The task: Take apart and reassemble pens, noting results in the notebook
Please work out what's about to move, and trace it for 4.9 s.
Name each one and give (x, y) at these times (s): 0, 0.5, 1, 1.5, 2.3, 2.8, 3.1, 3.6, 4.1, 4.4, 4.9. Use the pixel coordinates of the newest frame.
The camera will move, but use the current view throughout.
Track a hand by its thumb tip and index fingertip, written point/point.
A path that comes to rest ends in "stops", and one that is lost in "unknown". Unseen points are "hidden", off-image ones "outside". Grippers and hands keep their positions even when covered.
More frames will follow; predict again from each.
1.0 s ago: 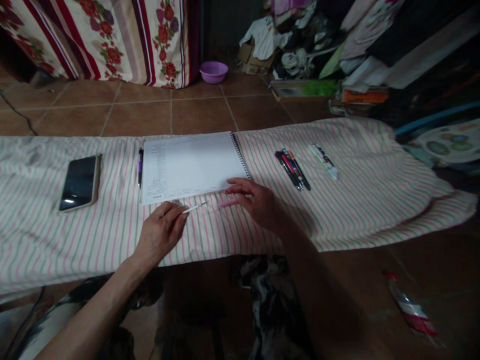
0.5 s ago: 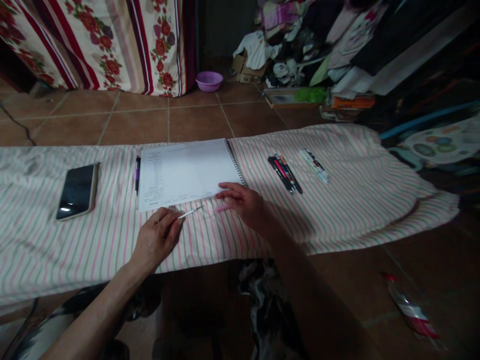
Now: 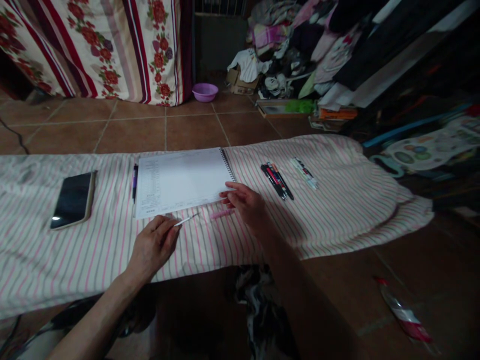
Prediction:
pink pen grip section: (221, 214) (221, 214) (221, 214) (221, 214) (220, 214) (212, 212) (211, 212) (210, 212) (208, 215) (205, 217) (200, 220)
right hand: (228, 193)/(225, 185) (222, 195)/(220, 185) (214, 195)/(216, 192) (214, 193)/(214, 193) (222, 216)/(220, 211) (215, 213)/(212, 211) (212, 214)/(209, 210) (211, 214)/(208, 211) (211, 215)/(206, 212) (208, 217)/(203, 215) (203, 221)/(200, 218)

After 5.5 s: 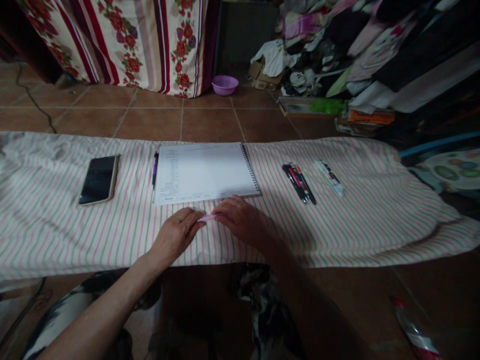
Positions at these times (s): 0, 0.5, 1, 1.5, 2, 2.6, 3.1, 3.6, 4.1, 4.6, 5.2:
pink pen grip section: (210, 217) (212, 216) (217, 206) (217, 210) (216, 205) (216, 206) (216, 206) (217, 205) (217, 206) (213, 204) (212, 200)
left hand: (203, 224)/(206, 216) (202, 223)/(207, 216) (205, 215)/(206, 214) (209, 220)/(208, 209) (208, 215)/(209, 212) (208, 218)/(207, 204) (201, 221)/(206, 214) (202, 220)/(208, 212) (204, 219)/(209, 211) (202, 216)/(207, 212) (203, 214)/(206, 209)
right hand: (214, 217)/(214, 217) (216, 216)/(215, 203) (216, 210)/(214, 202) (216, 208)/(218, 210) (214, 207)/(213, 203) (211, 210)/(210, 209) (210, 210)/(209, 208) (210, 209)/(211, 208) (210, 205)/(213, 212) (212, 207)/(208, 200) (214, 203)/(211, 195)

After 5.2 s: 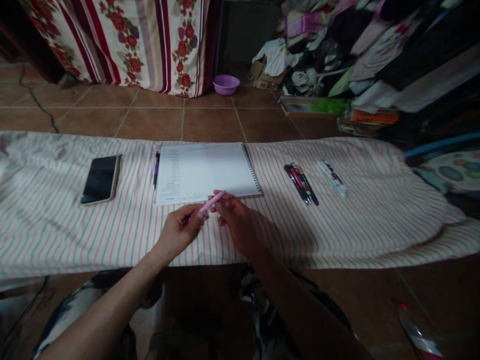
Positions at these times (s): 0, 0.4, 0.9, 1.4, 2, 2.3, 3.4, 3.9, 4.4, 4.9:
right hand: (215, 204)/(213, 195) (213, 207)/(215, 203) (214, 206)/(214, 202) (215, 205)/(213, 197) (214, 206)/(214, 198) (214, 206)/(216, 206) (215, 205)/(212, 199) (216, 203)/(213, 199) (214, 203)/(213, 202) (210, 202)/(212, 203)

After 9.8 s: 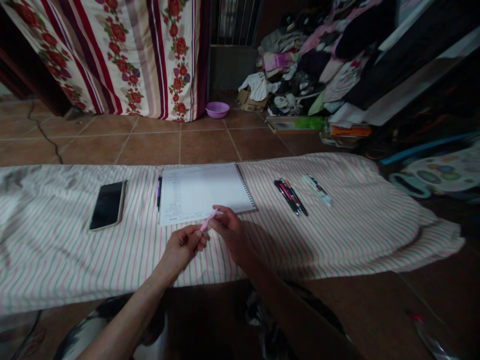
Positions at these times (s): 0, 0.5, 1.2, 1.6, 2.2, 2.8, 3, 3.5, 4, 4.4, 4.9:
pink pen body with white refill: (201, 230) (189, 225) (195, 229) (197, 243) stops
pink pen grip section: (210, 218) (196, 211) (203, 215) (211, 220) stops
left hand: (206, 231)/(208, 233) (195, 226)/(197, 225) (201, 228)/(204, 230) (208, 230)/(210, 244) (209, 229)/(210, 242) (208, 228)/(212, 236) (209, 230)/(214, 236) (209, 230)/(213, 239) stops
right hand: (210, 220)/(212, 208) (216, 216)/(214, 202) (215, 215)/(210, 206) (210, 219)/(205, 213) (210, 219)/(206, 214) (211, 219)/(206, 213) (211, 219)/(209, 218) stops

